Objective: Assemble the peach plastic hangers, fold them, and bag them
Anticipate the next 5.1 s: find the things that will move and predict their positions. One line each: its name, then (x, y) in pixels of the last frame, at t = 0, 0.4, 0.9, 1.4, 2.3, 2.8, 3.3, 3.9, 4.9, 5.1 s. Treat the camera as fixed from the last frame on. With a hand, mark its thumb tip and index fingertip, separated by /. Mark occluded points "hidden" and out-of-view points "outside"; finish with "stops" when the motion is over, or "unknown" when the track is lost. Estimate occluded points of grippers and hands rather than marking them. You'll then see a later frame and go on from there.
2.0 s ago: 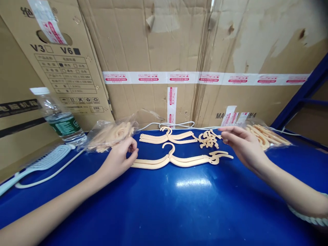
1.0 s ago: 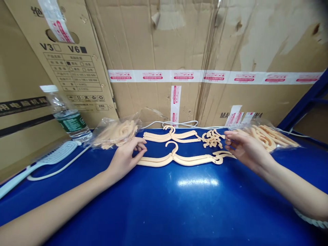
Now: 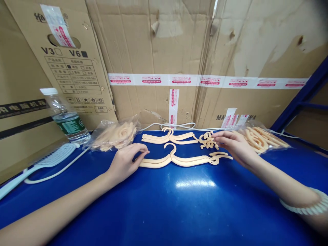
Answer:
peach plastic hanger: (169, 138) (169, 138) (168, 138) (175, 124) (171, 139) stops
peach hanger end clip: hidden hidden hidden hidden hidden hidden (212, 141) (223, 126) (213, 133) (216, 135)
left hand: (146, 152)/(148, 152) (141, 151)/(147, 153) (140, 152)/(145, 153) (141, 146)/(145, 140) (146, 151)/(150, 152) stops
right hand: (214, 139)/(212, 137) (198, 141)/(192, 140) (192, 142)/(190, 144) (201, 136)/(199, 136) (211, 143)/(206, 140) (207, 142)/(202, 142) (212, 140)/(203, 142) (220, 128)/(216, 130) (208, 143)/(212, 139) (209, 142)/(209, 141)

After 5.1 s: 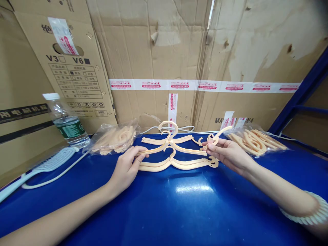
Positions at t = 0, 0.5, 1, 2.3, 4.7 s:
peach plastic hanger: (169, 142) (169, 144) (172, 147) (170, 152) (171, 157)
right hand: (207, 145)/(208, 144) (204, 149)/(207, 150) (203, 153)/(209, 153) (220, 136)/(215, 137) (203, 168)/(199, 160)

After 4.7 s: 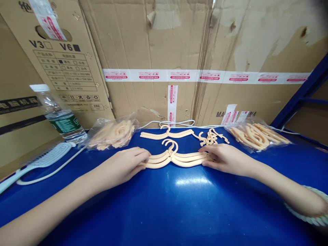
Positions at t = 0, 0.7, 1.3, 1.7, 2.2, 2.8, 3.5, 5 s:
peach hanger end clip: hidden hidden hidden hidden hidden (212, 135) hidden (217, 148)
left hand: (147, 163)/(146, 166) (148, 161)/(153, 160) (150, 161)/(153, 160) (148, 163)/(153, 160) (146, 163)/(150, 162) (147, 161)/(149, 164) (146, 160)/(146, 163) (150, 138)/(154, 135)
right hand: (204, 163)/(200, 155) (205, 158)/(200, 152) (205, 158)/(201, 152) (205, 157)/(201, 152) (204, 157)/(200, 150) (209, 140)/(208, 141) (214, 161)/(216, 160) (192, 133)/(187, 131)

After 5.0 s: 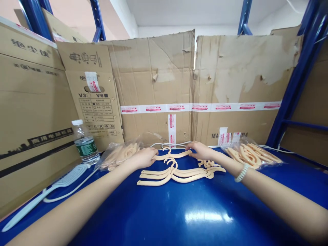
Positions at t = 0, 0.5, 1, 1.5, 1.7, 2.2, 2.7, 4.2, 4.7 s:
peach plastic hanger: (170, 156) (169, 156) (170, 151) (168, 146) (165, 160) (162, 167) (161, 172) (166, 168) (169, 170)
peach hanger end clip: hidden hidden hidden (199, 149) (198, 142) (204, 154) (206, 161) (206, 160) (213, 165)
left hand: (153, 159)/(157, 156) (158, 160)/(157, 156) (159, 153)/(159, 152) (153, 159)/(153, 161) (150, 176)/(152, 176) (151, 182)/(155, 178) (151, 184)/(154, 180) (153, 186)/(155, 182) (150, 183)/(151, 180)
right hand: (190, 154)/(186, 152) (198, 151)/(194, 151) (195, 158)/(198, 159) (195, 152)/(200, 153) (195, 144)/(203, 149) (201, 166)/(201, 165) (201, 171)/(203, 169) (197, 169)/(203, 168) (218, 162)/(212, 161)

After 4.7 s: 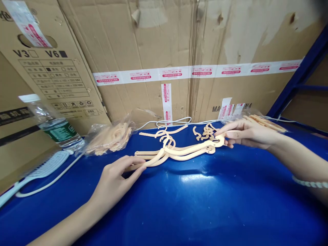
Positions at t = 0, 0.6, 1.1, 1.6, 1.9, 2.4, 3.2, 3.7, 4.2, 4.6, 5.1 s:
peach plastic hanger: (165, 150) (170, 159) stops
peach hanger end clip: (219, 141) (216, 154) (215, 153) (216, 154) (216, 153) (216, 153) (218, 156) stops
left hand: (144, 166)/(145, 163) (143, 169)/(149, 169) (142, 169)/(148, 170) (142, 169)/(148, 169) (143, 169)/(147, 169) (143, 170)/(149, 166) (144, 170)/(148, 169) (142, 170)/(147, 168) (140, 166)/(145, 165) (141, 160)/(145, 156) (150, 145)/(155, 138)
right hand: (224, 137)/(216, 135) (221, 151)/(220, 153) (221, 149)/(220, 151) (219, 151)/(220, 152) (219, 150)/(221, 151) (221, 148)/(220, 149) (215, 150)/(214, 148) (210, 146)/(212, 149) (214, 135)/(216, 139) (212, 128)/(213, 131) (204, 136)/(198, 139)

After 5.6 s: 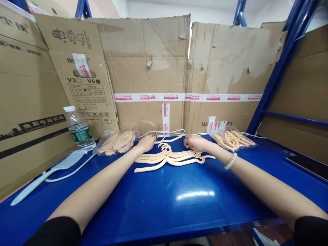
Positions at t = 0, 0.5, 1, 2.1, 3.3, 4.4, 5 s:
peach plastic hanger: (163, 141) (164, 135) (163, 141) (164, 151) (164, 152) (162, 153) (162, 148)
peach hanger end clip: hidden (189, 142) (190, 137) (193, 139) (195, 144) (196, 145) (197, 143)
left hand: (157, 144)/(157, 140) (156, 138)/(154, 136) (152, 153)/(152, 152) (150, 160)/(156, 157) stops
right hand: (190, 146)/(186, 147) (190, 144)/(187, 145) (195, 134)/(193, 135) (190, 148)/(192, 148) (191, 152)/(194, 151) (191, 152)/(195, 150) (192, 146)/(193, 147)

